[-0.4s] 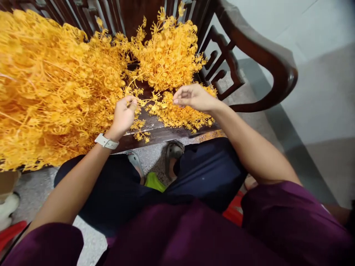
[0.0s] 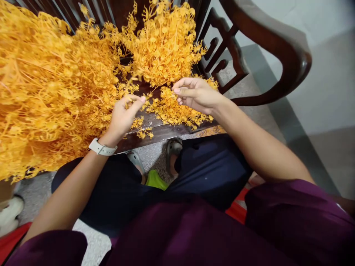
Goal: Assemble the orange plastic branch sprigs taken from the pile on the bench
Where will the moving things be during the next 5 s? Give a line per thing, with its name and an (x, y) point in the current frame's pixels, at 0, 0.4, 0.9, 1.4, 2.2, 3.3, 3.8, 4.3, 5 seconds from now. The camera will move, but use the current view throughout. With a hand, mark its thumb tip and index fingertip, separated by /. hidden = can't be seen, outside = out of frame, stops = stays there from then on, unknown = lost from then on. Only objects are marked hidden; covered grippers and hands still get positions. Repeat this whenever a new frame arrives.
orange plastic branch sprig: (142, 110) (153, 109) (151, 109) (145, 109) (138, 108) (145, 110) (143, 109) (140, 110) (146, 110)
right hand: (172, 93)/(176, 90) (157, 102)/(161, 100) (155, 110)/(159, 100) (153, 108)/(162, 105) (166, 98)/(171, 100) (177, 93)/(178, 97) (167, 114)/(163, 110) (153, 112)/(161, 119) (152, 110)/(153, 102)

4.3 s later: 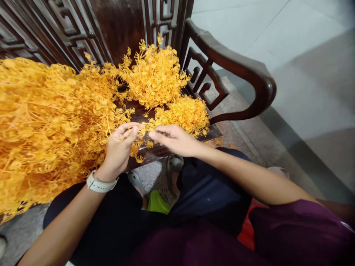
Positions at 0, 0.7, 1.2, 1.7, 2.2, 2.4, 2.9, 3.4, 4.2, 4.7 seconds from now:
orange plastic branch sprig: (136, 134) (141, 135) (142, 133) (137, 133) (144, 138) (88, 120) (129, 131) (137, 126) (140, 131) (138, 133)
left hand: (142, 128)/(139, 125) (149, 140)/(149, 135) (141, 135)/(145, 145) (137, 129)/(138, 143) (137, 140)/(138, 140) (102, 116)/(109, 128) (133, 125)/(133, 132) (143, 121)/(139, 129) (145, 124)/(138, 138) (140, 128)/(134, 139)
right hand: (147, 136)/(156, 141) (146, 135)/(147, 127) (146, 146)/(151, 133) (140, 143)/(148, 140) (152, 146)/(150, 146) (158, 137)/(153, 138) (169, 117)/(171, 118) (142, 126)/(148, 128) (139, 133)/(150, 132) (168, 119)/(168, 120)

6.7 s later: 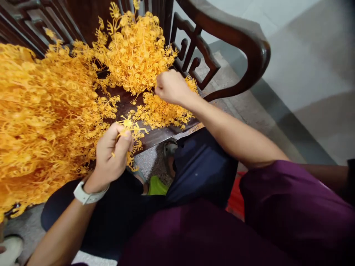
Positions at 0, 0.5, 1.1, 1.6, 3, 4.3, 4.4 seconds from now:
orange plastic branch sprig: (128, 133) (135, 134) (131, 134) (131, 134) (105, 136) (120, 122) (121, 122)
left hand: (128, 129)/(127, 141) (142, 129)/(140, 141) (140, 128)/(136, 140) (142, 129)/(138, 141) (107, 110)/(112, 129) unknown
right hand: (160, 92)/(159, 94) (157, 100)/(162, 107) (129, 123)/(138, 126) (124, 119)/(135, 123) (153, 106)/(154, 107) (130, 114)/(139, 121) (131, 113)/(140, 120)

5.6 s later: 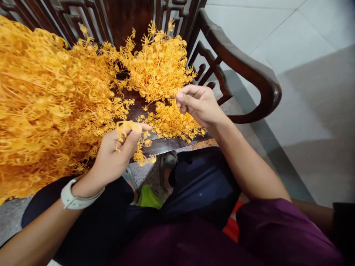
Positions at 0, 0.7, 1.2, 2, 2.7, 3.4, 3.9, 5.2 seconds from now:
orange plastic branch sprig: hidden (131, 134) (135, 134) (137, 132) (120, 129) (143, 143) (148, 133) (145, 136)
right hand: (174, 95)/(177, 101) (168, 114)/(172, 107) (193, 108)/(191, 105) (196, 97)/(199, 98) (153, 144)/(151, 137) (152, 143)/(152, 143) (154, 123)/(160, 129) (143, 142)/(153, 140)

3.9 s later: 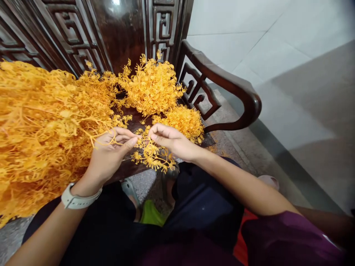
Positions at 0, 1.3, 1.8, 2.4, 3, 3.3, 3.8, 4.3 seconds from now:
orange plastic branch sprig: (141, 146) (139, 149) (144, 148) (140, 152) (135, 171) (135, 181) (131, 154) (135, 146)
left hand: (139, 141)/(133, 138) (134, 132)/(136, 142) (148, 149)/(139, 156) (147, 150)/(142, 159) (150, 165)/(139, 174) (151, 177)/(139, 186) (143, 155)/(143, 161) (144, 145)/(149, 147)
right hand: (145, 138)/(152, 142) (136, 155)/(147, 153) (141, 142)/(149, 141) (139, 148)/(145, 148) (145, 162)/(150, 161) (149, 173)/(157, 170) (157, 141)/(161, 136) (175, 125)/(175, 122)

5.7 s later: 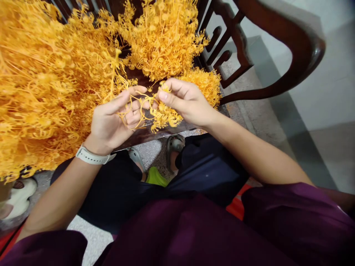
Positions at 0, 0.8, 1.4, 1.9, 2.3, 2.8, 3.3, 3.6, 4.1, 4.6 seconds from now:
orange plastic branch sprig: (145, 106) (154, 115) (145, 118) (149, 114) (152, 118) (147, 114) (142, 121) (138, 112) (156, 114) (156, 121)
small orange plastic floret: hidden hidden hidden hidden hidden (164, 100) (185, 83) (209, 56) hidden hidden
left hand: (135, 88)/(144, 93) (157, 115)/(149, 122) (146, 118)/(140, 125) (153, 117)/(145, 122) (157, 121)/(147, 126) (150, 116)/(146, 114) (146, 119)/(139, 114) (140, 108)/(129, 112) (160, 116)/(147, 118) (159, 125)/(150, 125)
right hand: (158, 94)/(160, 101) (160, 95)/(167, 98) (196, 66)/(205, 64) (181, 77)/(179, 83) (154, 116)/(155, 110) (160, 104)/(166, 105) (187, 91)/(196, 85) (203, 57)/(210, 61) (172, 91)/(172, 92) (158, 113)/(161, 116)

